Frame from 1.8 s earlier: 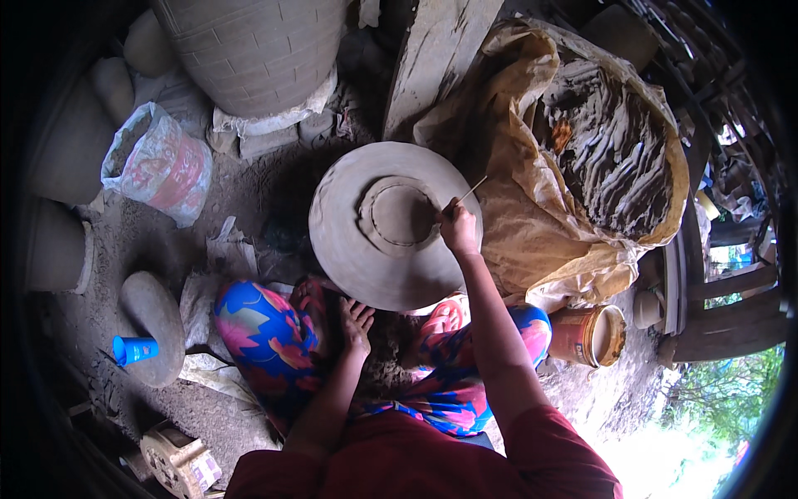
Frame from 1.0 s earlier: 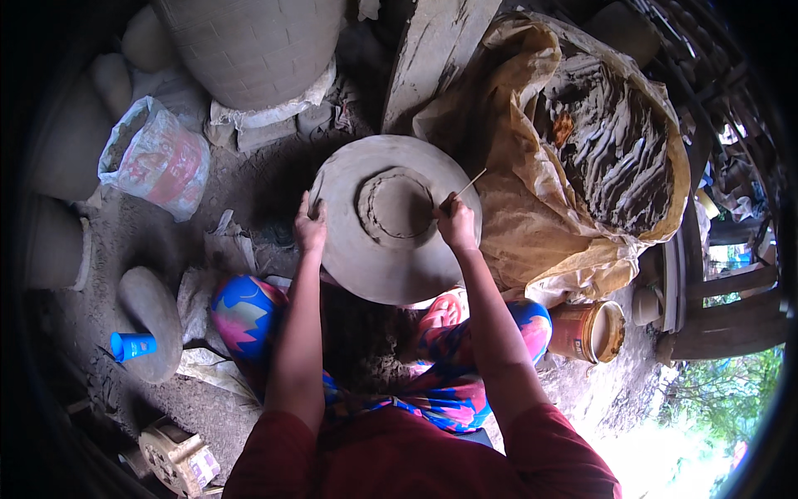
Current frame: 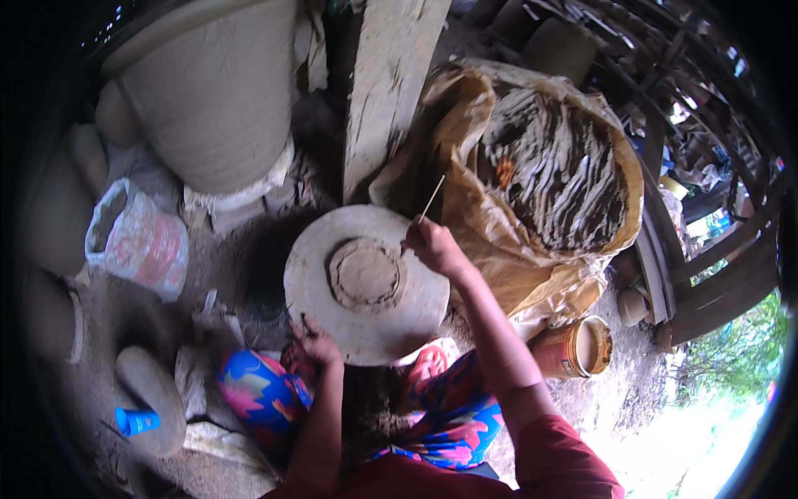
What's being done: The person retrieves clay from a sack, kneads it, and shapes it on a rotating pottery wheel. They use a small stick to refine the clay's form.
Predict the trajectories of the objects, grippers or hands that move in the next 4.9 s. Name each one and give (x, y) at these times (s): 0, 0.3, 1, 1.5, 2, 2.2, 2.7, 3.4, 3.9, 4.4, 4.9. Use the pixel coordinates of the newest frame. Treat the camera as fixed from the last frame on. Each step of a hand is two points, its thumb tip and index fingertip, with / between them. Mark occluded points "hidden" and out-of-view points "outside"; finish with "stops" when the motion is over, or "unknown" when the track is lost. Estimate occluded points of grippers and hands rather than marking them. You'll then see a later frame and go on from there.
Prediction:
thin wooden stick: (428, 207) (502, 82) (491, 98) stops
left hand: (307, 318)/(291, 322) (301, 309)/(286, 309) (309, 316)/(290, 320) (303, 308)/(280, 311) (314, 319)/(289, 329) (318, 318)/(290, 326) (320, 318)/(293, 323) (319, 292)/(295, 274) (319, 309)/(306, 291) (307, 283)/(297, 274) (304, 304)/(300, 291)
right hand: (408, 240)/(416, 233) (489, 116)/(494, 111) (402, 248)/(409, 239) (394, 284)/(410, 289) (393, 279)/(399, 281) (395, 276)/(405, 279) (407, 279)/(416, 275) (407, 275)/(414, 266) (411, 272)/(412, 274) (402, 273)/(402, 277) (408, 277)/(411, 284)

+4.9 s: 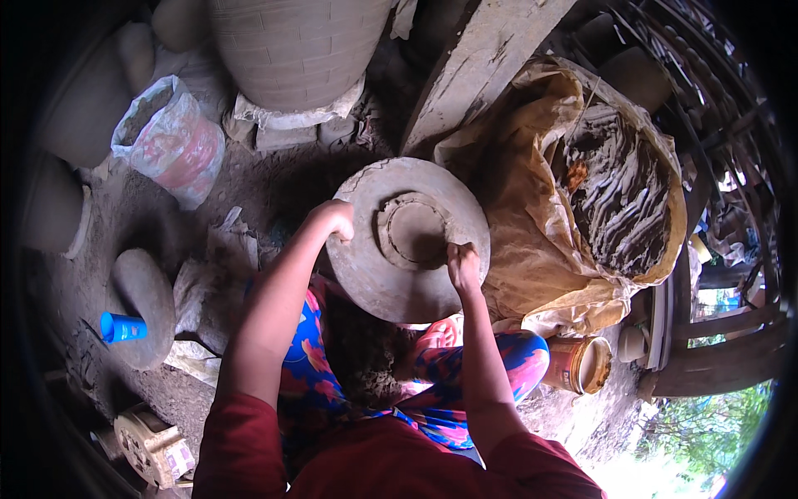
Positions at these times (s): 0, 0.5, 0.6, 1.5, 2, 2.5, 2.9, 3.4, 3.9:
left hand: (341, 242)/(338, 228) (342, 225)/(342, 216) (339, 230)/(339, 221) (351, 235)/(346, 213) (348, 243)/(343, 225) (351, 218)/(345, 197) (351, 247)/(346, 228) (344, 219)/(347, 209) (348, 229)/(347, 221)
right hand: (452, 244)/(452, 252) (449, 237)/(449, 241) (451, 239)/(450, 246) (460, 239)/(466, 219) (443, 256)/(450, 243) (443, 271)/(462, 231) (436, 273)/(451, 245) (464, 238)/(448, 226) (460, 252)/(455, 248)

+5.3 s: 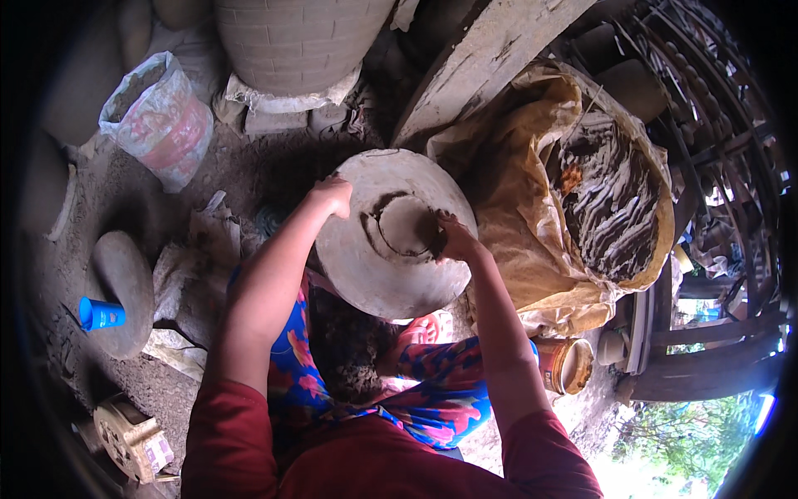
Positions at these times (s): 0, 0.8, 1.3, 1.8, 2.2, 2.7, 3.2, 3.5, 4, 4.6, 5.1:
lump of clay: (441, 241) (445, 250) (440, 251) (438, 251) (437, 253) (440, 242) (444, 245) (450, 239) (498, 236) (658, 213) (610, 223)
left hand: (339, 206)/(340, 190) (341, 232)/(337, 211) (339, 237)/(335, 215) (344, 220)/(339, 197) (341, 240)/(334, 219) (336, 225)/(334, 209) (337, 241)/(332, 221) (344, 210)/(339, 184) (343, 238)/(333, 222) (331, 210)/(324, 174) (339, 196)/(326, 166)
right hand: (436, 264)/(437, 219) (434, 268)/(452, 222) (423, 276)/(441, 238) (431, 276)/(437, 235) (438, 276)/(445, 225) (453, 255)/(438, 220) (444, 268)/(451, 231) (436, 258)/(455, 220) (477, 247)/(517, 220) (635, 215)/(678, 200) (491, 227)/(500, 219)

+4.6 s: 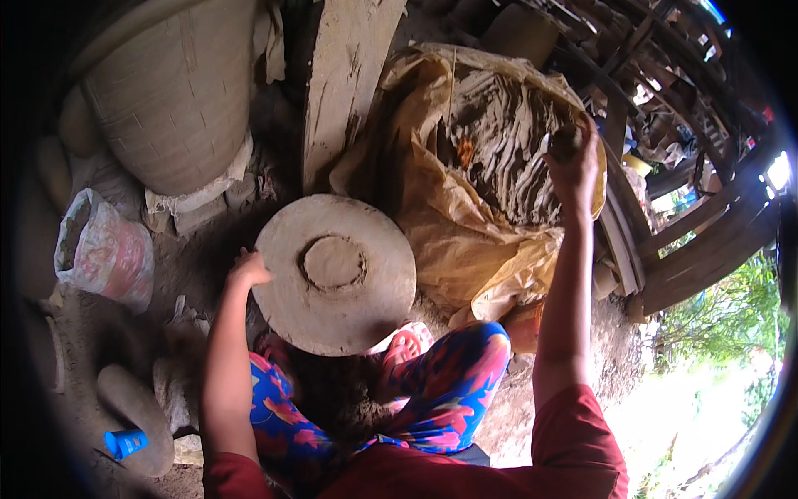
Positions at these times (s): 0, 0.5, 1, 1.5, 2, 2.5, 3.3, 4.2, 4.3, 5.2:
lump of clay: (566, 141) (523, 174) (523, 174) (523, 174) (523, 174) (523, 174) (523, 174) (502, 178) (503, 177) (245, 211)
left hand: (270, 278)/(252, 248) (271, 263)/(251, 240) (268, 239)/(256, 249) (342, 350)/(343, 352) (262, 261)/(241, 270) (338, 342)/(324, 343) (261, 303)/(256, 311) (276, 179)/(247, 162) (281, 183)/(252, 163) (217, 190)/(250, 166)
right hand: (545, 154)/(582, 117) (406, 234)/(408, 223) (371, 260)/(363, 254) (375, 267)/(365, 262) (377, 271)/(369, 266) (379, 273)/(369, 269) (547, 163)/(553, 162) (501, 183)/(518, 162) (505, 182)/(522, 160) (436, 99)/(450, 89)

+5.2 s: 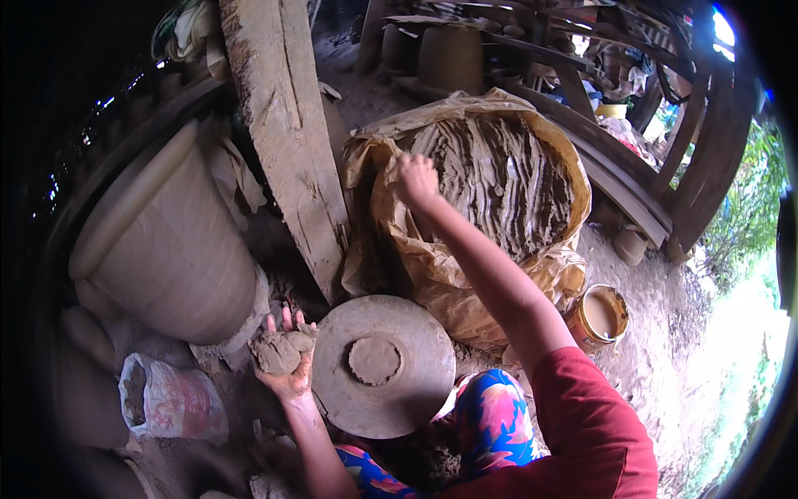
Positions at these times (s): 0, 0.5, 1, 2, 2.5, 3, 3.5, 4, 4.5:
thin wooden stick: hidden (445, 95) (580, 141) (574, 157) stops
lump of clay: (282, 349) (271, 353) (263, 358) (263, 359) (269, 356) (264, 359) (222, 367) (258, 353) (282, 344)
small orange rag: (441, 221) (441, 221) (441, 221) (480, 157) (477, 171) stops
left hand: (251, 343)/(269, 313) (241, 346)/(255, 317) (237, 353)/(246, 325) (236, 355)/(246, 325) (238, 353)/(249, 324) (237, 353)/(247, 325) (206, 360)/(209, 340) (235, 351)/(243, 328) (254, 342)/(269, 316)
right hand: (394, 183)/(403, 166) (453, 130)/(451, 131) (566, 167)/(576, 164) (483, 157)/(489, 164) (400, 196)/(407, 177) (380, 207)/(391, 183) (606, 302)/(608, 298) (583, 313)/(591, 317) (592, 310)/(598, 312)

